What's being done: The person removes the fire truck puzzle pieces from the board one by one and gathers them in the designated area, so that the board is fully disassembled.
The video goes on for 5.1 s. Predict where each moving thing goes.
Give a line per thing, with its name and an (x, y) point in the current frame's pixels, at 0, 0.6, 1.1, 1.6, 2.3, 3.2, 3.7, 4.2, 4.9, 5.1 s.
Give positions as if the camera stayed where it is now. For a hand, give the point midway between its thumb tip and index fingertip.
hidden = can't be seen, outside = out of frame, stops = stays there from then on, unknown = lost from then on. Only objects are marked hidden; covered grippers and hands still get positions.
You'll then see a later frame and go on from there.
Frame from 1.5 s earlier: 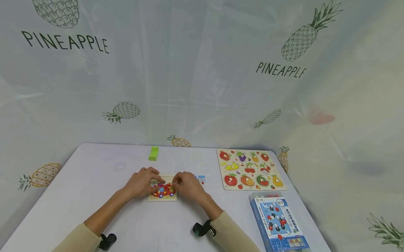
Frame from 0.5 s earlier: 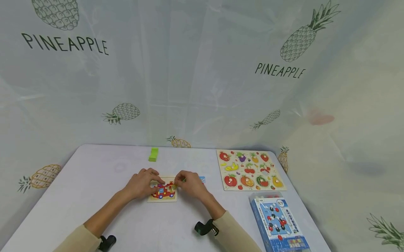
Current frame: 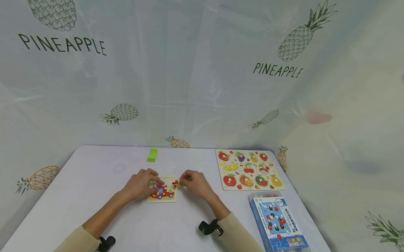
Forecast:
red and yellow fire truck puzzle piece: (176, 184) (185, 183) (192, 185) (201, 187) stops
right hand: (180, 183) (189, 182) (195, 184) (204, 186) stops

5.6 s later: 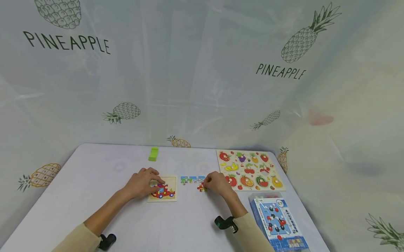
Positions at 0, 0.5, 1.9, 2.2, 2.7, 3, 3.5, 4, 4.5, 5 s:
red puzzle piece with blue window: (162, 190) (162, 190) (162, 189) (161, 189) (162, 188) (162, 188) (168, 185) (183, 183) (190, 188) (193, 188)
right hand: (204, 188) (199, 185) (163, 189) (163, 189) (163, 185) (163, 184) (170, 180) (185, 178) (192, 184) (194, 185)

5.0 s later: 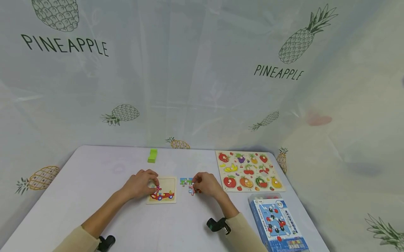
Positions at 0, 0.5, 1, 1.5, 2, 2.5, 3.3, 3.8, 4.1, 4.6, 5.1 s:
right hand: (193, 186) (193, 187) (193, 188) (193, 189) (192, 188) (182, 188) (156, 193) stops

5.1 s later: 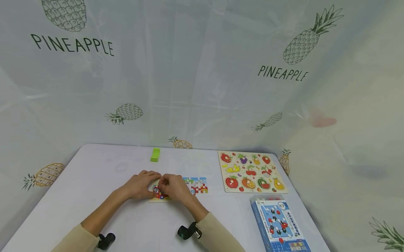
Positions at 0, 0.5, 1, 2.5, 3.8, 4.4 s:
red and white truck cab puzzle piece: (157, 189) (164, 187) (179, 185) (185, 188) (186, 189) hidden
right hand: (158, 189) (166, 185) (182, 184) (187, 189) (187, 189) (174, 195)

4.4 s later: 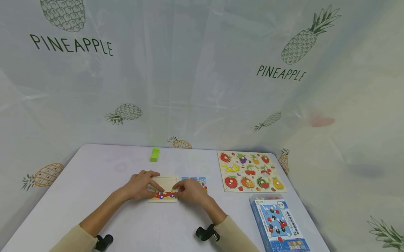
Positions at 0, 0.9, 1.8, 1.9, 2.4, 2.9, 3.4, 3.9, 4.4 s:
corner puzzle piece with rear wheel: (172, 196) (172, 195) (179, 192) (182, 191) (197, 193) (204, 197) stops
right hand: (174, 195) (172, 194) (179, 190) (182, 190) (198, 189) (205, 194) stops

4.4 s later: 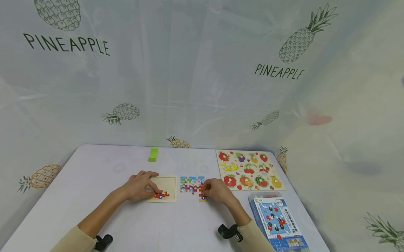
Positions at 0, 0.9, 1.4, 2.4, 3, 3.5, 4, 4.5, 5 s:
edge puzzle piece with front wheel: (162, 196) (162, 196) (161, 196) (161, 196) (180, 188) (191, 196) stops
right hand: (203, 196) (179, 195) (163, 199) (165, 195) (182, 187) (193, 196) stops

